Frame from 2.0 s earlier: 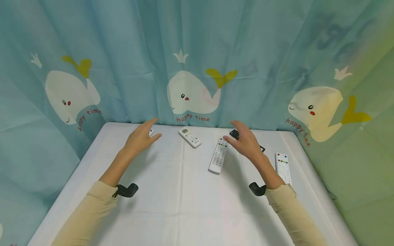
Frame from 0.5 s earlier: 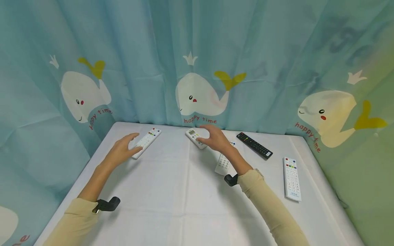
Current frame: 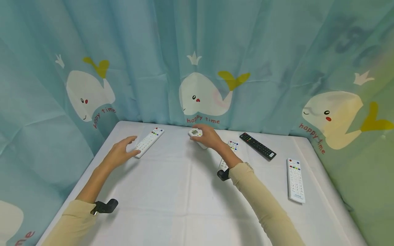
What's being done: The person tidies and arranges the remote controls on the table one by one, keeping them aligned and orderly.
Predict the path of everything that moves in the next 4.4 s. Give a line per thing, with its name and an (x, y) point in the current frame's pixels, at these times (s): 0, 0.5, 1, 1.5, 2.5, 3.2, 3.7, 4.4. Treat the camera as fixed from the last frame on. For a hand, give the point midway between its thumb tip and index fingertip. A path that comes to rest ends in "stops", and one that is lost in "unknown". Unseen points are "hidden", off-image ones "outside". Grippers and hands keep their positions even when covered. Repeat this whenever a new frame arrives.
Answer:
long white remote with colored buttons: (148, 141) (148, 141) (148, 141) (148, 141) (148, 141) (148, 141) (144, 132) (142, 132)
left hand: (136, 145) (134, 147) (134, 149) (133, 151) (134, 152) stops
right hand: (191, 132) (182, 133) (174, 135) unknown

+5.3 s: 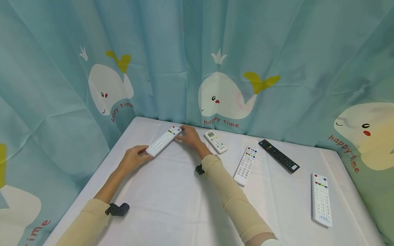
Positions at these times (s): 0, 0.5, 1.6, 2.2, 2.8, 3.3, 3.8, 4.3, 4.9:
long white remote with colored buttons: (164, 141) (165, 141) (168, 146) (168, 148) (169, 151) (169, 154) (167, 158) (166, 161) (164, 163)
left hand: (148, 152) (150, 154) (155, 160) (155, 163) (157, 167) (157, 171) (156, 176) (156, 179) (154, 181)
right hand: (177, 132) (178, 131) (180, 134) (180, 135) (181, 138) (180, 141) (179, 144) (177, 147) (175, 149)

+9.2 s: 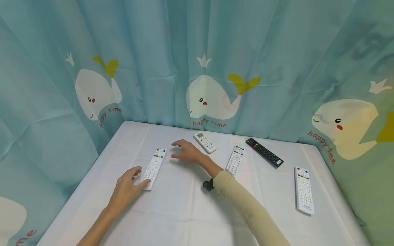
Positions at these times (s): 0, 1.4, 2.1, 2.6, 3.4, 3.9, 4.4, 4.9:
left hand: (144, 175) (174, 154) (186, 150) (195, 149) (202, 147) stops
right hand: (171, 151) (196, 143) (212, 142) (214, 143) (212, 144) stops

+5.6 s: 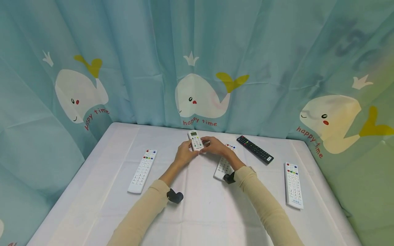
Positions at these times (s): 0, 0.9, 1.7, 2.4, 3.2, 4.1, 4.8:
small white remote with display: (195, 141) (196, 140) (197, 142) (195, 145) (193, 150) (190, 156) (184, 162)
left hand: (196, 146) (194, 146) (194, 148) (191, 151) (189, 156) (185, 162) (180, 169)
right hand: (200, 145) (200, 145) (201, 148) (199, 152) (197, 157) (193, 162) (188, 170)

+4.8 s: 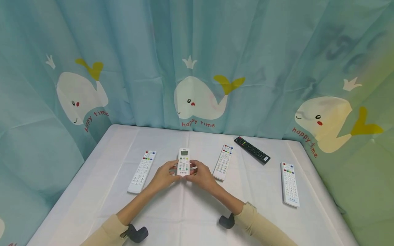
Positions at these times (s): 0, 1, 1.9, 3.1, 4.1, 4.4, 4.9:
small white remote with display: (183, 162) (176, 167) (173, 170) stops
left hand: (179, 169) (171, 175) (167, 178) (167, 178) (170, 166) (174, 166) (187, 167)
right hand: (187, 170) (179, 176) (175, 178) (175, 179) (185, 171) (190, 166) (200, 160)

